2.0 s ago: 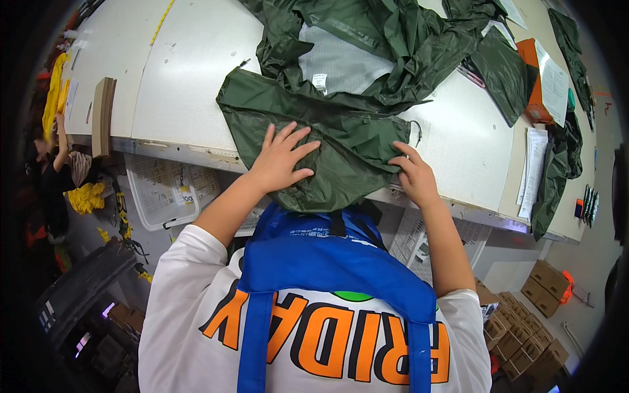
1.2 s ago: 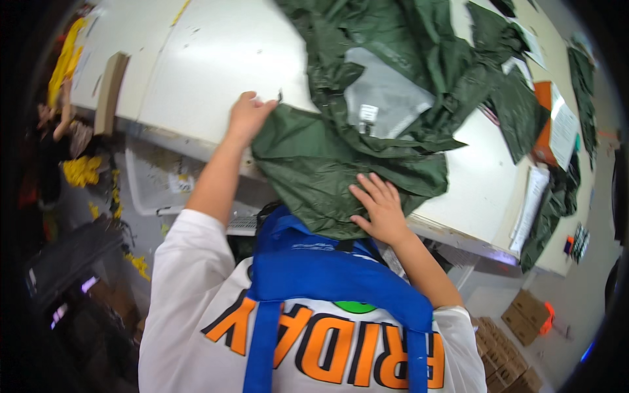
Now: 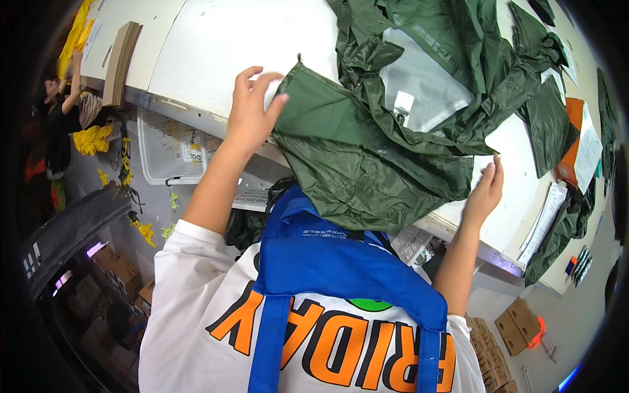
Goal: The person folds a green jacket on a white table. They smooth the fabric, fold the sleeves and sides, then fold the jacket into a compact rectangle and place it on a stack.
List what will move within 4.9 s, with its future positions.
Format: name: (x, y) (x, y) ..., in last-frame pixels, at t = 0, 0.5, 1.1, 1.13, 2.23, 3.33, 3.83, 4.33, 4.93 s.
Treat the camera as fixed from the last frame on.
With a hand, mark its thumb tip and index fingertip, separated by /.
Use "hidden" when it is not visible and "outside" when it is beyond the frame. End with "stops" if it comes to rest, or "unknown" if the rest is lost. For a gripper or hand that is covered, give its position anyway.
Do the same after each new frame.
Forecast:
dark green jacket: (408, 103) (406, 107) (418, 107) (419, 108) (415, 95) (429, 65) (433, 54) (441, 54) (446, 47)
pink thread snips: (496, 157) (506, 191) stops
left hand: (285, 102)/(281, 81) (296, 137)/(288, 114) (366, 174)/(383, 165) (365, 175)/(382, 167) (375, 178)/(394, 153) (384, 153)/(383, 141) (400, 140)/(395, 126) (395, 113)/(390, 107) (403, 111)/(400, 97)
right hand: (485, 166)/(488, 158) (409, 150)/(413, 135) (448, 197)/(469, 197) (444, 201)/(459, 199) (397, 218)/(399, 187) (402, 166)/(411, 156) (412, 156)/(420, 146) (428, 145)/(437, 139) (440, 147)/(446, 144)

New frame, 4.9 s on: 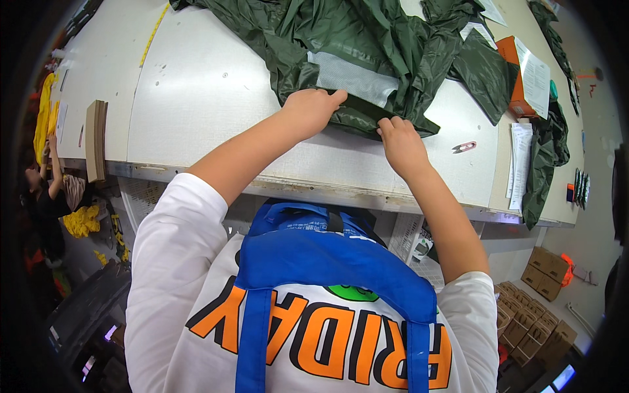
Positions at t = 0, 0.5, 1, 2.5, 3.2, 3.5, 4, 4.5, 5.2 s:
dark green jacket: (354, 49) (346, 55) (339, 68) (337, 79) (341, 83) (343, 83) (351, 85) (348, 86) (346, 79)
pink thread snips: (464, 147) (464, 147) (464, 147) (464, 147) (464, 147) (464, 147) (464, 147) (454, 125) (354, 135)
left hand: (337, 116)/(332, 106) (312, 141)/(309, 133) (312, 143)/(308, 139) (373, 178)/(370, 172) (295, 131)/(290, 134) (295, 169)/(290, 169) (306, 107)/(288, 96) (346, 139)/(350, 119) (199, 76)/(185, 70)
right hand: (381, 133)/(385, 129) (372, 153)/(376, 141) (363, 154)/(367, 148) (392, 178)/(387, 170) (403, 188)/(407, 186) (379, 185)/(386, 166) (465, 147)/(466, 128) (459, 116)/(461, 110) (351, 136)/(348, 125)

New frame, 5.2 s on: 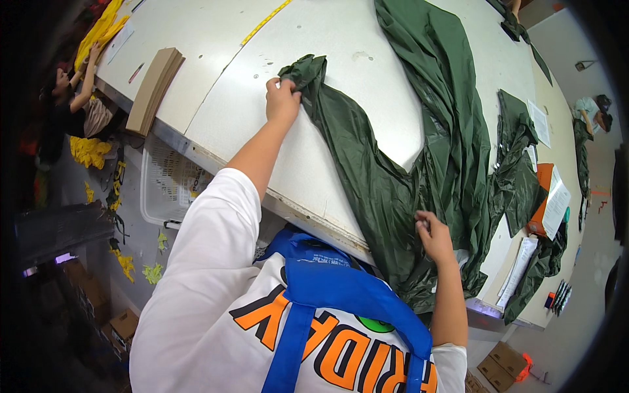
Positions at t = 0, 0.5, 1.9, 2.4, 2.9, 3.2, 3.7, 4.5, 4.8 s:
dark green jacket: (437, 177) (436, 148) (439, 149) (443, 152) (442, 157) (441, 155) (442, 149) stops
pink thread snips: (423, 222) (419, 150) (437, 150) (419, 147) (421, 149) (418, 149) (422, 173) (422, 154) (420, 159)
left hand: (302, 95)/(291, 80) (362, 133)/(367, 123) (387, 122)/(395, 107) (393, 132)/(398, 115) (393, 134)/(398, 116) (393, 135)/(398, 117) (389, 130)/(389, 112) (386, 140)/(383, 136) (379, 135)/(377, 132)
right hand: (420, 221)/(419, 211) (436, 126)/(431, 137) (428, 164)/(438, 142) (415, 162)/(425, 143) (413, 162)/(421, 146) (412, 162)/(420, 147) (411, 189)/(420, 163) (414, 163)/(430, 151) (411, 167)/(427, 157)

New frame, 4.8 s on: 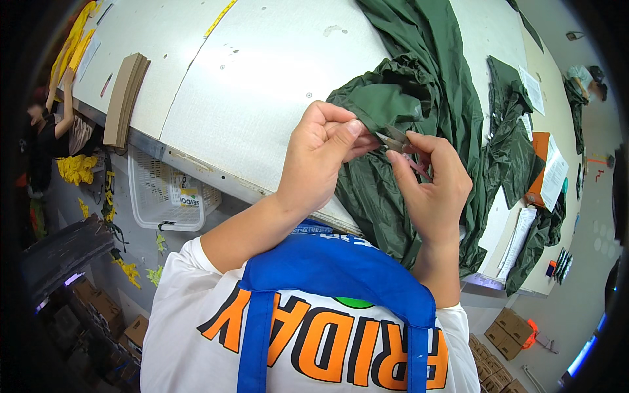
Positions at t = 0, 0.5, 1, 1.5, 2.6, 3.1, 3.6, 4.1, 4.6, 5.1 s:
dark green jacket: (428, 133) (430, 134) (428, 133) (430, 136) (428, 142) (428, 144) (430, 154) (427, 164) (406, 157) (401, 157)
pink thread snips: (403, 149) (403, 155) (402, 159) (401, 163) (396, 170) (418, 168) (404, 173) (351, 213) (400, 159) (465, 181)
left hand: (353, 123)/(351, 118) (365, 144)/(363, 138) (355, 132)/(354, 130) (370, 158)/(367, 155) (364, 159)/(360, 153) (362, 162)/(357, 154) (350, 168)/(345, 132) (254, 125)/(255, 114) (277, 118)/(275, 97) (295, 179)/(300, 161)
right hand: (394, 155)/(412, 142) (394, 158)/(412, 144) (394, 163)/(412, 151) (394, 167)/(410, 157) (386, 177)/(400, 157) (415, 172)/(425, 158) (395, 188)/(385, 163) (351, 198)/(356, 195) (394, 163)/(408, 151) (461, 179)/(462, 177)

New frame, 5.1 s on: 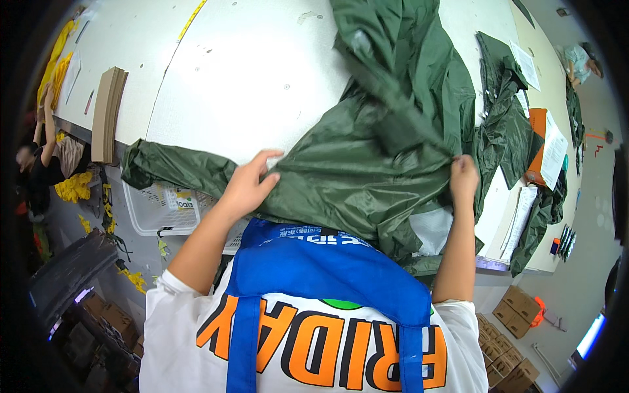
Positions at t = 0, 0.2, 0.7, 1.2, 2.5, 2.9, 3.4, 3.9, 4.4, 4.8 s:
dark green jacket: (388, 142) (373, 141) (372, 119) (371, 137) (362, 133) stops
pink thread snips: (460, 162) (449, 137) (431, 125) (412, 113) (421, 170) (446, 166) (341, 138) (359, 130) (334, 140) (344, 143)
left hand: (278, 177)/(281, 157) (277, 202)/(281, 179) (275, 168)/(278, 161) (316, 126)/(313, 114) (297, 127)/(293, 126) (288, 147)/(293, 149) (292, 158)/(295, 162) (291, 157)/(292, 164) (291, 162)/(288, 169) (292, 162)/(289, 170)
right hand: (455, 161)/(456, 158) (435, 135)/(440, 127) (443, 4)/(430, 1) (399, 110)/(403, 116) (411, 175)/(409, 172) (432, 170)/(430, 149) (334, 147)/(340, 124) (350, 141)/(353, 125) (329, 151)/(332, 127) (336, 152)/(338, 135)

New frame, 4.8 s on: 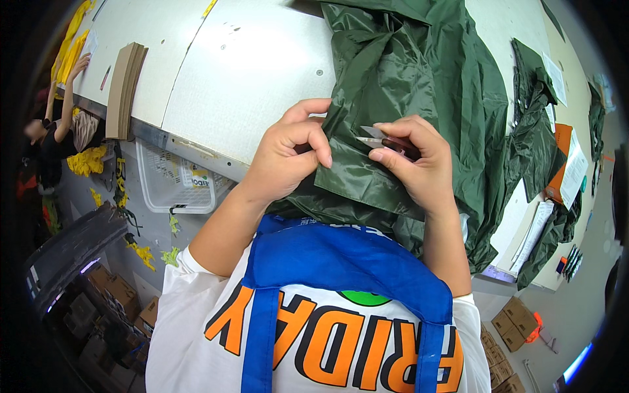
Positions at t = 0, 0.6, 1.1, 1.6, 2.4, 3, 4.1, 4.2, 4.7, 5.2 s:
dark green jacket: (403, 128) (389, 132) (386, 138) (394, 145) (397, 148) (389, 83) (377, 122) (374, 123) (391, 123) (377, 131)
pink thread snips: (385, 140) (486, 140) (454, 131) (401, 120) (382, 167) hidden hidden hidden (537, 182) (468, 143)
left hand: (327, 155)/(324, 163) (275, 142)/(272, 148) (250, 132)/(238, 135) (329, 164)/(344, 162) (341, 166)/(336, 172) (356, 206)/(364, 182) (350, 55)/(371, 60) (338, 52)/(363, 54) (341, 102)/(306, 86) (345, 127)/(316, 93)
right hand: (376, 150)/(380, 131) (475, 134)/(471, 127) (420, 147)/(415, 141) (391, 126)/(388, 130) (382, 173)/(386, 165) (487, 109)/(485, 111) (457, 125)/(470, 114) (456, 124)/(482, 116) (522, 171)/(527, 167) (464, 139)/(467, 112)

